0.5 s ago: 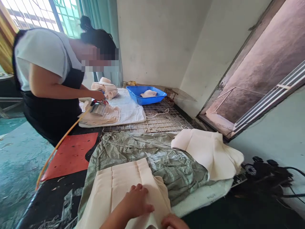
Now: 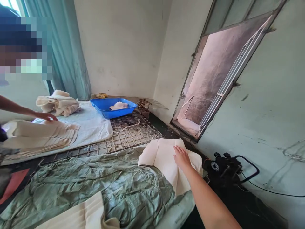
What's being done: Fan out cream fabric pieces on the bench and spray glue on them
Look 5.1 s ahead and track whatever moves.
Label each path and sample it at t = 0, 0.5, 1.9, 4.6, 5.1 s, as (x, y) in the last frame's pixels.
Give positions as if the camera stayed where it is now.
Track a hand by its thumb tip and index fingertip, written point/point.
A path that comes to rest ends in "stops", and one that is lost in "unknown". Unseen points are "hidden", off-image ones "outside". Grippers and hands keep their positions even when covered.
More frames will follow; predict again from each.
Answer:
cream fabric piece: (169, 159) (169, 176) outside outside outside
metal glue spray gun: (4, 167) (4, 167) (4, 167) outside hidden
right hand: (176, 154)/(173, 147) (167, 175)/(165, 178) outside outside unknown

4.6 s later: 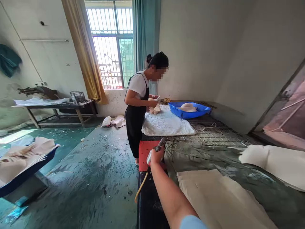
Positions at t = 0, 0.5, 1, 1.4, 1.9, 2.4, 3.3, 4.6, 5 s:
metal glue spray gun: (154, 153) (196, 179) outside (272, 203) (252, 193) (245, 193) (252, 197) (274, 206) (275, 212)

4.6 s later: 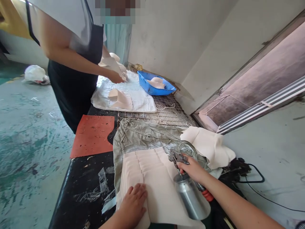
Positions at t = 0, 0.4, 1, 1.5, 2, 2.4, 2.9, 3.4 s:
metal glue spray gun: (189, 190) (189, 196) (165, 208) (189, 198) (200, 195) (195, 194) (177, 201) (159, 200)
left hand: (142, 211)/(148, 193) (142, 211)/(148, 193) (144, 212)/(148, 194) (142, 209)/(148, 193) (142, 207)/(148, 192) (142, 209)/(149, 193) (143, 213)/(148, 194) (148, 212)/(149, 194)
right hand: (177, 163)/(174, 158) (174, 169)/(171, 162) (149, 187)/(142, 176) (174, 172)/(170, 166) (185, 166)/(182, 160) (181, 165)/(178, 160) (160, 178)/(155, 172) (146, 182)/(140, 172)

